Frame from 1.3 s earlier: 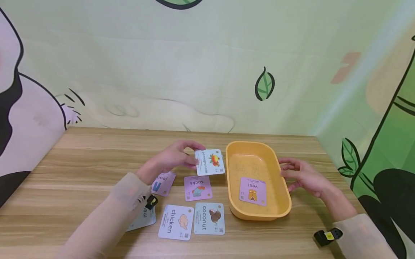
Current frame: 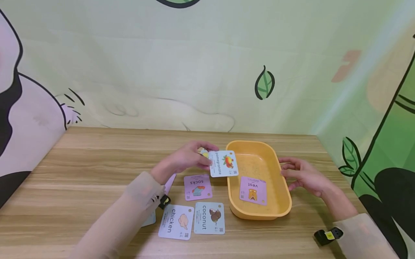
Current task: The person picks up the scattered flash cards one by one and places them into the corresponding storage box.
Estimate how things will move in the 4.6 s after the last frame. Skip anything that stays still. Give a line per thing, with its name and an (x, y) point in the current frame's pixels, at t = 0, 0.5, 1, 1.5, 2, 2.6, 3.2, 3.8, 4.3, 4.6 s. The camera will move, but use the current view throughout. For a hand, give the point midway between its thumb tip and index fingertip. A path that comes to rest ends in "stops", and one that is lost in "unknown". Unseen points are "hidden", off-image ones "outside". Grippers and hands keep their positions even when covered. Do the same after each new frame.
light blue pomegranate flash card: (224, 163) (227, 164) (231, 164) (235, 166) (240, 167) (244, 168) (249, 172) (253, 183) (254, 187) (254, 187)
left hand: (213, 156) (216, 156) (219, 156) (223, 157) (228, 159) (231, 158) (238, 162) (242, 168) (244, 170) (241, 166)

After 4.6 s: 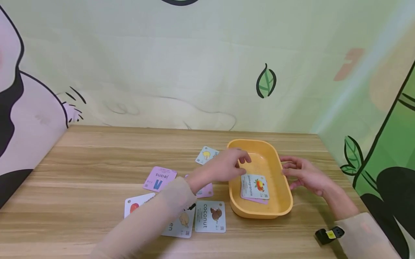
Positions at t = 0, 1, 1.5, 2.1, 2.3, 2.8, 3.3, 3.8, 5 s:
purple jeans flash card: (160, 179) (160, 179) (160, 179) (161, 178) (161, 177) (159, 175) (169, 169) (181, 165) (214, 168)
left hand: (242, 164) (189, 163) (168, 172) (162, 175) (161, 173) (159, 164) (165, 160) (175, 156) (205, 158)

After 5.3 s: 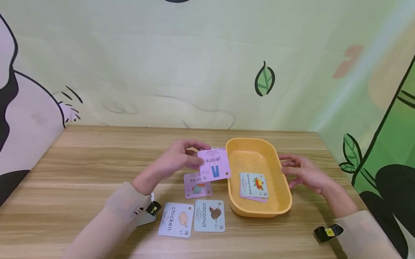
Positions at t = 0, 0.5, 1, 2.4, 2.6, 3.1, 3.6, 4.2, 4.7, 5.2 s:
purple jeans flash card: (214, 165) (235, 168) (248, 177) (248, 186) stops
light blue grapefruit flash card: (209, 156) (209, 156) (209, 156) (209, 156) (209, 156) (212, 156) (211, 156) (207, 155) (203, 156) (200, 155)
left hand: (206, 156) (225, 159) (240, 166) (221, 148) (214, 147) (206, 151) (205, 152) (201, 148) (196, 148) (193, 146)

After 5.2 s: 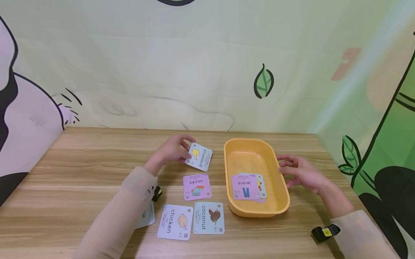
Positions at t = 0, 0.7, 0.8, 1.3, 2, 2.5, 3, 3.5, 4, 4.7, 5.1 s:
light blue grapefruit flash card: (199, 157) (198, 150) (198, 150) (211, 154) (229, 164) (236, 169) (239, 181) (243, 187) stops
left hand: (192, 148) (190, 143) (189, 143) (200, 147) (218, 155) (228, 159) (231, 164) (231, 164) (220, 165) (198, 179) (194, 180)

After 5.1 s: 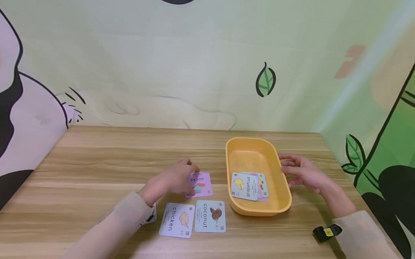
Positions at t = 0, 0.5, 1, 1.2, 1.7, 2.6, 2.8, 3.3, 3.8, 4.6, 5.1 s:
purple socks flash card: (200, 185) (199, 184) (198, 180) (197, 177) (197, 175) (208, 165) (214, 165) (229, 167) (236, 175) (245, 184) (245, 184)
left hand: (196, 178) (196, 178) (196, 175) (194, 171) (193, 166) (201, 157) (207, 157) (222, 159) (230, 165) (221, 166) (209, 187)

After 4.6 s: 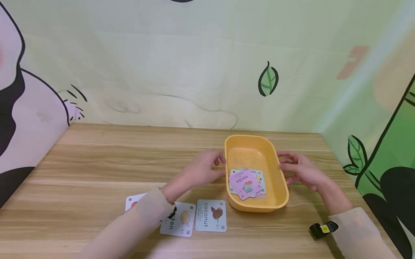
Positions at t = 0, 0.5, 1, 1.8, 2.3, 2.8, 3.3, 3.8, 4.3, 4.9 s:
light blue coconut flash card: (211, 215) (211, 215) (211, 215) (211, 212) (209, 207) (209, 207) (213, 198) (230, 181) (237, 175) (242, 181)
left hand: (223, 165) (210, 186) (207, 205) (206, 203) (204, 194) (201, 190) (204, 183) (217, 171) (226, 165) (225, 162)

